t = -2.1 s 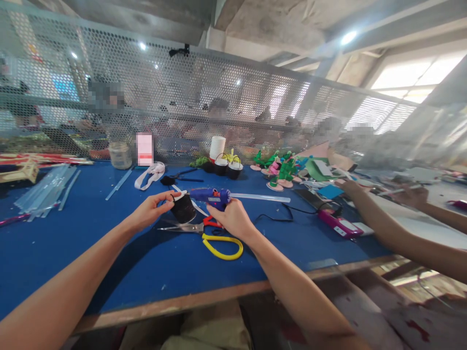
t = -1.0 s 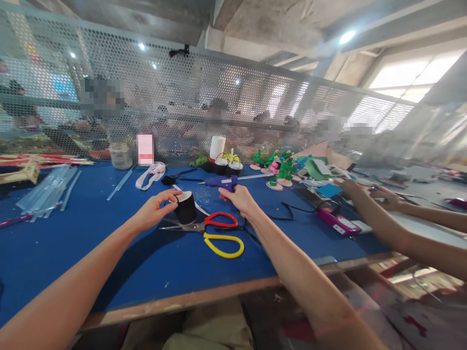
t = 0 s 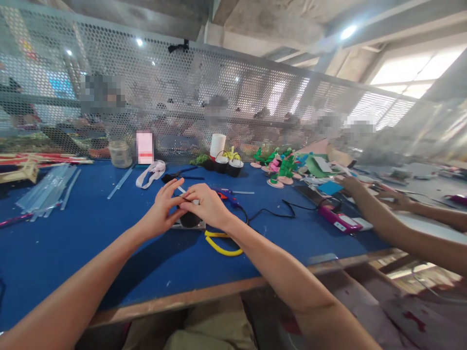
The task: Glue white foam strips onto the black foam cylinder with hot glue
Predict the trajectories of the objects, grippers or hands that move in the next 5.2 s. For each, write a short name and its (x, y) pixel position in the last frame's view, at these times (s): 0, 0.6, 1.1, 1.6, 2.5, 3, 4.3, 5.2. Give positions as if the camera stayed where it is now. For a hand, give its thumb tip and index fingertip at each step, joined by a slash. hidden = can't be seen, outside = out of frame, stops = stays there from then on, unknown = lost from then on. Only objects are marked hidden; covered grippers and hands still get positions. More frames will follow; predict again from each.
black foam cylinder: (190, 216) (191, 214) (192, 219) (190, 222) (188, 225) (188, 224) (196, 215) (194, 216)
left hand: (187, 208)/(192, 202) (187, 205)/(182, 209) (187, 207)/(182, 212) (182, 207)/(181, 210) (192, 211)/(187, 215) (190, 209)/(186, 213) (193, 217)/(189, 221) (191, 215)/(187, 220)
right hand: (179, 204)/(180, 208) (201, 192)/(204, 196) (202, 197)/(207, 200) (201, 200)/(206, 203) (195, 208)/(199, 211) (198, 208)/(203, 211) (191, 188)/(188, 185) (188, 191)/(186, 190)

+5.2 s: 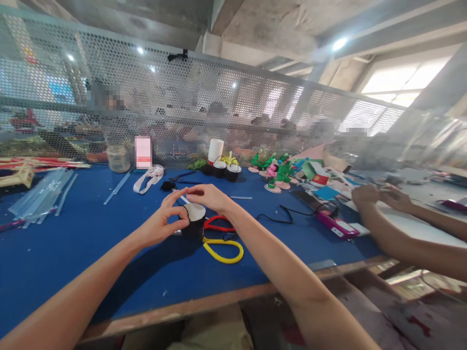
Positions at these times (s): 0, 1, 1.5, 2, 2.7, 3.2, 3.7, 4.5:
black foam cylinder: (193, 222) (186, 213) (183, 210) stops
blue hot glue gun: hidden (221, 199) (228, 174) (207, 202) (205, 204) (209, 200) stops
left hand: (189, 221)/(185, 226) (180, 206)/(172, 211) stops
right hand: (187, 197)/(184, 195) (225, 206)/(225, 206) (222, 188)/(224, 186) (203, 211)/(204, 213) (202, 212)/(204, 218) (204, 211)/(205, 214) (205, 209)/(210, 217) (203, 211)/(204, 215)

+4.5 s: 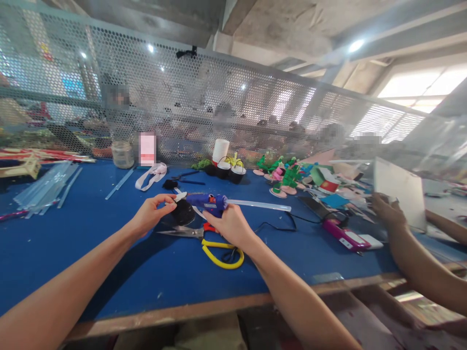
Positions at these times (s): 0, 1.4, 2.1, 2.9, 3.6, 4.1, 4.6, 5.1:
black foam cylinder: (183, 209) (183, 205) (187, 216) (189, 223) (187, 225) stops
blue hot glue gun: (209, 201) (220, 196) (234, 205) stops
left hand: (180, 203)/(173, 208) (180, 209)/(181, 213) (184, 210)/(182, 214) (187, 213)/(181, 216) (186, 209)/(181, 216) (187, 217)/(182, 215) (190, 211)/(184, 217) (188, 211)/(183, 217)
right hand: (204, 212)/(205, 216) (217, 191)/(218, 193) (201, 202)/(205, 207) (200, 204)/(206, 207) (196, 207)/(203, 209) stops

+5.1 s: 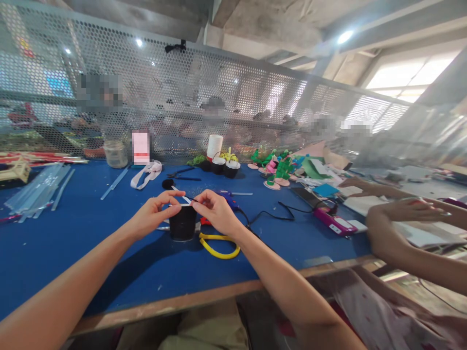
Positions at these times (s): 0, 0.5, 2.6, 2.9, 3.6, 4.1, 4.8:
black foam cylinder: (182, 223) (183, 225) (180, 207) stops
blue hot glue gun: (227, 198) (227, 198) (206, 196) (202, 201) (203, 202) (209, 195) (211, 194)
left hand: (183, 206)/(178, 213) (179, 213)/(177, 218) (176, 202)/(173, 204) stops
right hand: (193, 203)/(198, 206) (191, 209)/(195, 211) (203, 206)/(203, 209) (202, 211)/(200, 210) (204, 209)/(201, 211) (206, 205)/(206, 209) (208, 203)/(208, 207)

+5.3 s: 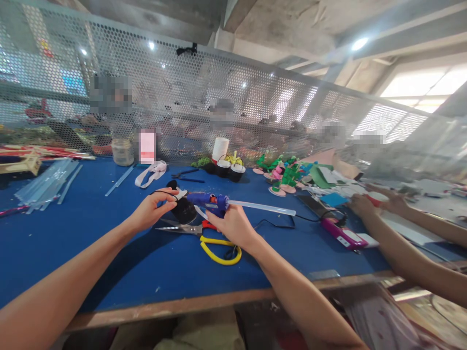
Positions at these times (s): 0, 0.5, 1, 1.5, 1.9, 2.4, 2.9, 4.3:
black foam cylinder: (185, 208) (184, 209) (184, 207) (185, 208) (185, 208) (185, 216) (189, 215) (189, 226)
blue hot glue gun: (210, 201) (207, 203) (214, 198) (227, 185) (225, 197) (232, 201) stops
left hand: (179, 203)/(176, 205) (179, 203)/(177, 205) (179, 203)/(176, 205) (179, 204)/(178, 207) (179, 206)/(180, 208) (180, 208)/(183, 206) (181, 208)/(179, 211) (181, 212)/(179, 218)
right hand: (208, 210)/(207, 215) (206, 213)/(206, 220) (209, 206)/(212, 214) (222, 193)/(224, 197) (228, 196)/(229, 206) (173, 201)/(176, 205) (199, 192)/(199, 192) (201, 203)/(205, 205)

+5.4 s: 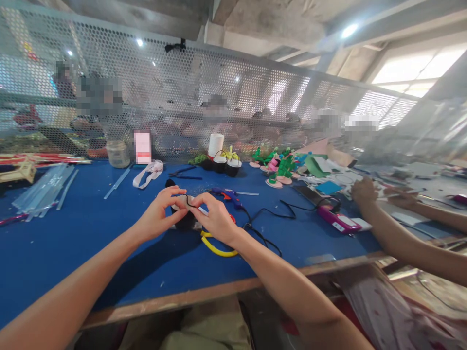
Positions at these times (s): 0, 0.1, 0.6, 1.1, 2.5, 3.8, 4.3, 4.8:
black foam cylinder: (185, 218) (185, 218) (186, 217) (188, 220) (185, 211) (194, 221) (195, 214) (193, 216)
black cord bundle: (170, 183) (170, 183) (170, 183) (170, 183) (170, 183) (163, 192) (164, 193) (169, 195)
left hand: (186, 210)/(184, 213) (186, 210)/(183, 213) (182, 203)/(177, 208) (179, 203)/(173, 208) (190, 215)/(188, 194) (164, 193)/(165, 188) (163, 187)/(168, 184) (165, 191)/(165, 184)
right hand: (192, 208)/(195, 211) (192, 208)/(194, 212) (204, 194)/(199, 195) (204, 191)/(197, 196) (193, 203)/(195, 205) (202, 199)/(203, 202) stops

